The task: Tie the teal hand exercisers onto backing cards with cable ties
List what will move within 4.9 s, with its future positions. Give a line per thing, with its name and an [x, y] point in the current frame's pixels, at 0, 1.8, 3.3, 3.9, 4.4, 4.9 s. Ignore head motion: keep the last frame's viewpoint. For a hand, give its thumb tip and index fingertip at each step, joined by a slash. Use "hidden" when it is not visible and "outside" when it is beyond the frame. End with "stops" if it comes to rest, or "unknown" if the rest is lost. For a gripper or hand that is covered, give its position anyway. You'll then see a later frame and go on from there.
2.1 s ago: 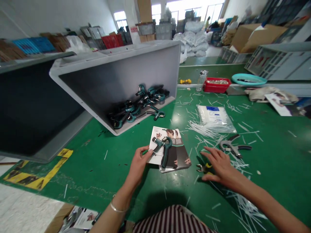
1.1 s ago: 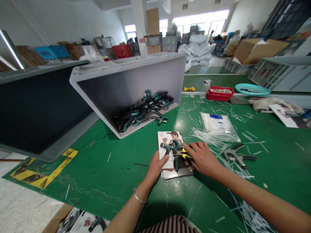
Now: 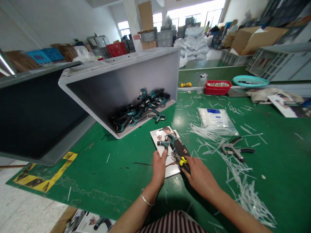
teal hand exerciser tied on backing card: [169, 144] [103, 163] [97, 168] stops
yellow-handled cutting pliers: [184, 162] [209, 163] stops
printed backing card: hidden [173, 154] [162, 152] [157, 148] [155, 148] [158, 150]
white cable tie: hidden hidden [172, 141] [164, 142] [160, 145] [162, 143]
left hand: [166, 150]/[164, 151] [110, 163]/[106, 158] [155, 150]/[153, 145] [152, 146]/[151, 140] [146, 146]/[147, 144] [152, 152]/[154, 146]
right hand: [184, 167]/[185, 159] [209, 137]/[207, 138] [178, 141]/[176, 140] [168, 143]/[167, 142] [163, 145]/[162, 145] [164, 145]/[163, 145]

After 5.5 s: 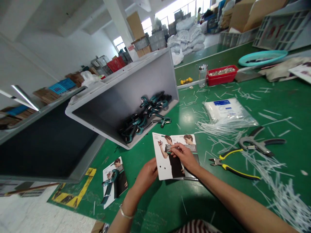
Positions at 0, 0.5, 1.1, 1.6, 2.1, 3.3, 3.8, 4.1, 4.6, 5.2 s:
printed backing card: [168, 157] [167, 156] [166, 156] [167, 155] [167, 155] [181, 156] [179, 153] [174, 159] [184, 169] [184, 171]
white cable tie: hidden hidden hidden hidden hidden hidden [203, 123] [203, 122] [188, 138] [171, 151]
left hand: [164, 168]/[170, 163] [165, 162]/[165, 163] [163, 161]/[164, 162] [163, 157]/[161, 152] [159, 153]/[159, 148] [169, 159]/[169, 155] [166, 161]/[165, 155] [157, 158]/[157, 153] [164, 155]/[165, 152] [167, 155]/[168, 151]
right hand: [172, 149]/[171, 149] [172, 150]/[169, 150] [173, 152]/[167, 152] [167, 155]/[165, 155] [167, 153]/[167, 156] [197, 127]/[198, 128] [204, 124]/[204, 126] [204, 120]/[205, 121] [194, 135]/[195, 133] [175, 151]/[173, 152]

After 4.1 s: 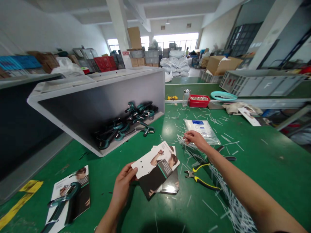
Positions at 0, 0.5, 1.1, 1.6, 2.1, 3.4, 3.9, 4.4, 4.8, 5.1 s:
printed backing card: [155, 170] [162, 181] [162, 183] [162, 182] [168, 184] [161, 188] [152, 167] [161, 165] [161, 169] [161, 169]
teal hand exerciser: [147, 129] [147, 129] [147, 129] [147, 129] [147, 129] [147, 129] [147, 129] [147, 129] [164, 138] [163, 161]
white cable tie: [183, 137] [171, 150] [153, 162] [155, 161] [155, 162] [145, 170] [136, 170] [147, 173] hidden hidden
left hand: [138, 168]/[138, 163] [145, 165]/[146, 163] [149, 165]/[150, 161] [147, 177]/[146, 169] [148, 198]/[156, 192] [145, 172]/[146, 168] [137, 169]/[136, 169] [151, 178]/[150, 172] [143, 160]/[146, 145] [153, 162]/[159, 151]
right hand: [185, 135]/[185, 136] [177, 147]/[178, 146] [157, 162]/[155, 162] [156, 161]/[157, 161] [156, 162]/[157, 162] [149, 187]/[150, 180] [159, 148]/[155, 145] [154, 133]/[153, 132] [166, 125]/[168, 130] [167, 146]/[166, 156]

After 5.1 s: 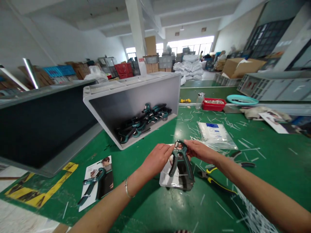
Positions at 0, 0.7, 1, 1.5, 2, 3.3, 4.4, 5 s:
teal hand exerciser: [180, 156] [175, 163] [176, 163] [177, 162] [178, 162] [172, 162] stops
left hand: [170, 156]/[176, 147] [171, 155]/[173, 153] [177, 157]/[178, 158] [177, 157]/[178, 158] [177, 158]/[178, 158] [170, 178]/[168, 174] [166, 171]/[168, 171] [166, 171]/[167, 170]
right hand: [184, 143]/[182, 152] [182, 170]/[179, 168] [178, 163]/[178, 165] [178, 162]/[179, 166] [178, 162]/[179, 167] [176, 175]/[177, 176] [177, 174]/[173, 172] [171, 168]/[171, 168]

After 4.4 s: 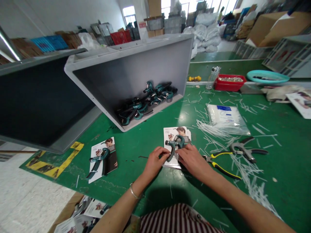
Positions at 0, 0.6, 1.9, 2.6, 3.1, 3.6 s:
yellow-handled cutting pliers: [217, 161] [217, 161] [217, 161] [213, 162] [212, 147] [192, 151]
printed backing card: [177, 147] [177, 147] [177, 147] [169, 144] [176, 147] hidden
left hand: [168, 155]/[170, 155] [169, 154]/[169, 154] [172, 154]/[172, 158] [157, 146]/[159, 145] [174, 150]/[170, 145] unknown
right hand: [180, 158]/[176, 156] [174, 152]/[174, 152] [173, 156]/[174, 157] [205, 169]/[204, 149] [213, 156]/[209, 152] [205, 152]/[193, 140]

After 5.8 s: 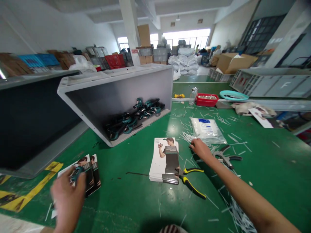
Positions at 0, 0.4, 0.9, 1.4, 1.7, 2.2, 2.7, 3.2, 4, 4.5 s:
printed backing card: [165, 160] [165, 158] [150, 152] [133, 162] [132, 159] [142, 158] [148, 159] stops
white cable tie: hidden [190, 140] [180, 143] [153, 152] [152, 154] [152, 155] stops
right hand: [192, 144]/[192, 144] [192, 140]/[192, 143] [183, 137]/[183, 138] [154, 153]/[154, 153] [154, 155]/[153, 154] [151, 157]/[150, 159] stops

